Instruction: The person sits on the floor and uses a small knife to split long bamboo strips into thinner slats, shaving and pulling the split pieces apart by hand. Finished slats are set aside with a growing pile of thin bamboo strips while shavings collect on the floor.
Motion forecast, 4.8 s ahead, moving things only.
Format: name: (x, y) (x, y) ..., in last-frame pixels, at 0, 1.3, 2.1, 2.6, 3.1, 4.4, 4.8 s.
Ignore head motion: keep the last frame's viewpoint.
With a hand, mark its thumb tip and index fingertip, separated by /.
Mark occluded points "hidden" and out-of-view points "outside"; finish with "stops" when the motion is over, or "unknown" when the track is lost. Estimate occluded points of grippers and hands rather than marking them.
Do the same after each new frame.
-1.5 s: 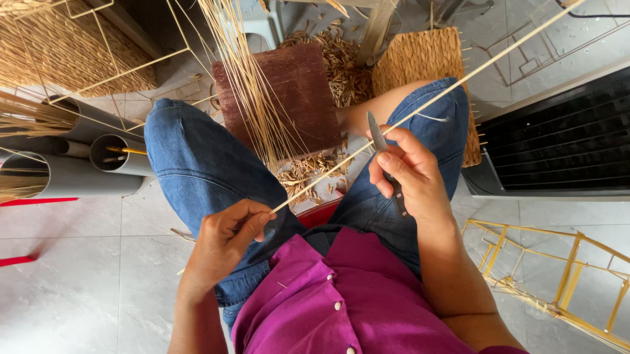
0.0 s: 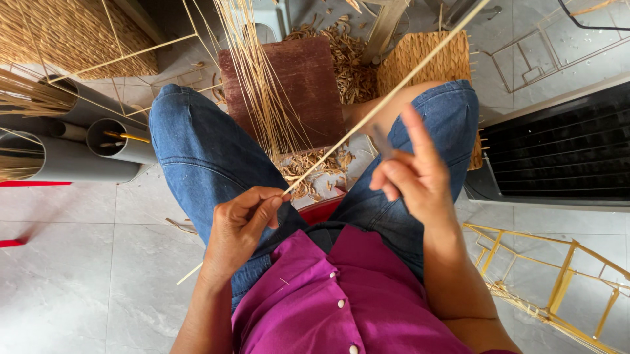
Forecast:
small black-handled knife: (385, 149) (437, 145) (382, 173) (405, 161) (446, 146) (330, 215) (346, 191)
long thin bamboo strip: (345, 140) (355, 143) (392, 139) (391, 143) (396, 144) (283, 102) (340, 105)
left hand: (278, 199)/(285, 197) (278, 206)/(286, 204) (286, 214)/(294, 215) (277, 217)/(283, 218) (228, 227)/(236, 227) (209, 200)/(220, 194) (279, 191)/(288, 188)
right hand: (389, 165)/(409, 111) (441, 132)/(458, 90) (380, 168)/(364, 147) (405, 153)/(394, 130) (450, 138)/(444, 109) (330, 216)/(317, 208) (341, 189)/(324, 159)

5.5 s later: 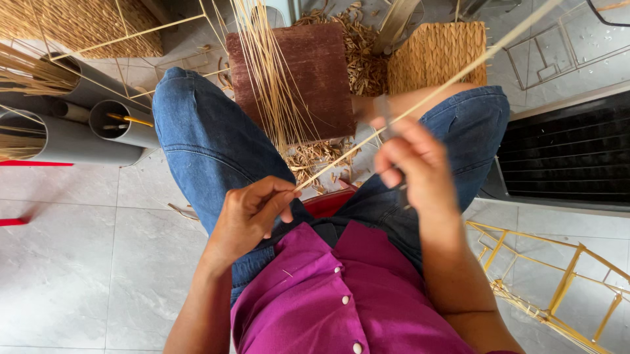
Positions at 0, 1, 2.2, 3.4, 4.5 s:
small black-handled knife: (394, 149) (381, 166) (324, 313) (352, 222) (351, 246)
long thin bamboo strip: (413, 108) (415, 106) (401, 92) (447, 106) (383, 84)
left hand: (288, 194)/(295, 194) (297, 193)/(302, 190) (300, 178)/(297, 172) (321, 198)/(326, 174) (321, 170)/(327, 173)
right hand: (391, 142)/(379, 123) (381, 153)/(367, 136) (345, 296)/(306, 288) (346, 215)/(322, 196) (369, 244)/(338, 236)

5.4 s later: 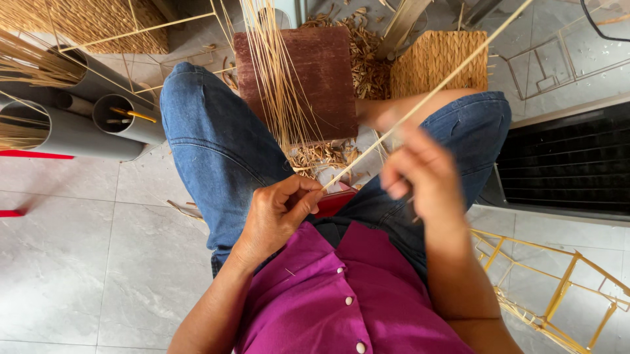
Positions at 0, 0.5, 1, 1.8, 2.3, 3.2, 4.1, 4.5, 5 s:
small black-handled knife: (402, 172) (411, 149) (331, 183) (371, 163) (356, 190) (368, 173) (346, 196) (360, 193) (346, 229)
long thin bamboo strip: (421, 102) (421, 109) (425, 95) (404, 104) (403, 100) (402, 100) (400, 100) (394, 99) (404, 101)
left hand: (318, 194)/(318, 190) (316, 191)/(312, 184) (306, 192)/(310, 193) (300, 196)/(309, 203) (302, 192)/(314, 203) stops
right hand: (400, 155)/(389, 124) (410, 133)/(397, 116) (334, 185)/(321, 168) (370, 159)/(353, 147) (358, 194)/(350, 152) (372, 179)/(375, 131) (348, 202)/(331, 177) (366, 203)/(353, 166) (360, 227)/(333, 220)

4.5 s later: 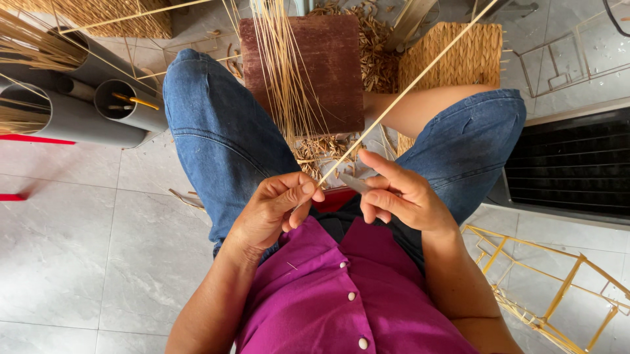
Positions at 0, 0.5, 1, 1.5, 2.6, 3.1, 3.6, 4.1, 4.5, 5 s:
small black-handled knife: (365, 190) (350, 226) (376, 198) (344, 199) (321, 186) (424, 147) (330, 186) (414, 162) (387, 165) (378, 168)
long thin bamboo strip: (404, 94) (415, 96) (403, 90) (403, 93) (431, 90) (453, 112) (461, 145) (435, 135) (438, 119) (428, 128)
left hand: (308, 185)/(318, 198) (310, 185)/(320, 196) (309, 180)/(320, 193) (312, 179)/(326, 186) (303, 201)/(304, 192) (256, 206)/(263, 203) (312, 196)/(320, 190) (305, 193)/(313, 188) (328, 187)/(334, 183) (338, 184)/(348, 172)
right hand: (370, 200)/(359, 162) (364, 225)/(337, 217) (369, 196)/(347, 157) (344, 204)/(325, 175) (325, 190)/(314, 176) (424, 132)/(416, 122) (335, 192)/(323, 179) (412, 150)/(401, 135) (384, 160)/(373, 154) (376, 165)/(365, 153)

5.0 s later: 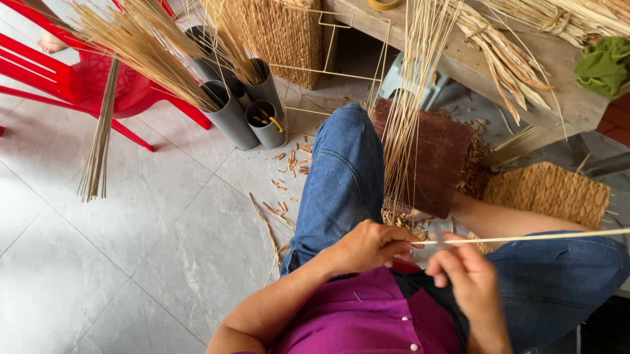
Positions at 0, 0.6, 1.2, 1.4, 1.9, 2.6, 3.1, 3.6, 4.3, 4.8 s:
small black-handled knife: (444, 256) (543, 270) (508, 266) (445, 249) (527, 270) (433, 201) (441, 183) (409, 171) (427, 159) (424, 164)
long thin bamboo strip: (512, 239) (513, 240) (570, 251) outside (623, 241) (479, 139) (473, 112) (486, 91) stops
left hand: (403, 250)/(415, 245) (398, 249)/(405, 248) (363, 257)/(374, 258) (355, 248)/(368, 243) (348, 249)/(360, 247) (391, 241)/(399, 225) (393, 227)/(399, 209) (399, 238)/(404, 228) (397, 222)/(404, 215) (410, 139)/(407, 117)
right hand: (444, 252)/(437, 237) (539, 253)/(538, 236) (510, 249)/(499, 242) (454, 246)/(444, 233) (533, 257)/(525, 237) (419, 202)/(415, 200) (430, 174)/(431, 172) (401, 167)/(405, 164) (422, 143)/(415, 145) (414, 153)/(410, 149)

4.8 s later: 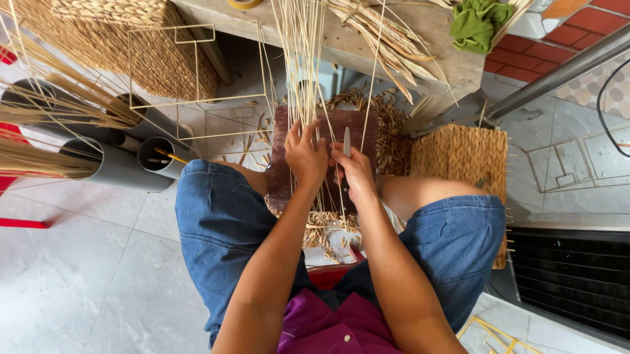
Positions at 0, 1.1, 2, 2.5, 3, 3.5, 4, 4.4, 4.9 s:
small black-handled knife: (346, 157) (387, 179) (387, 154) (421, 158) (517, 174) (378, 164) (456, 171) (521, 188) (399, 178)
long thin bamboo strip: (330, 128) (367, 136) (411, 121) (417, 127) (366, 128) (396, 135) (358, 142) (296, 108) (361, 148)
left hand: (325, 139)/(315, 118) (336, 114)/(344, 103) (331, 130)/(347, 126) (336, 139)/(341, 135) (277, 123)/(284, 120) (339, 142)/(342, 140) (318, 145)/(327, 141) (286, 112)/(288, 110) (351, 150)/(351, 146)
right hand: (334, 150)/(330, 146) (368, 170)/(367, 151) (384, 143)/(381, 112) (424, 139)/(417, 123) (543, 157)/(553, 141) (380, 163)/(383, 134) (471, 151)/(480, 129) (557, 168)/(574, 154) (399, 160)/(393, 140)

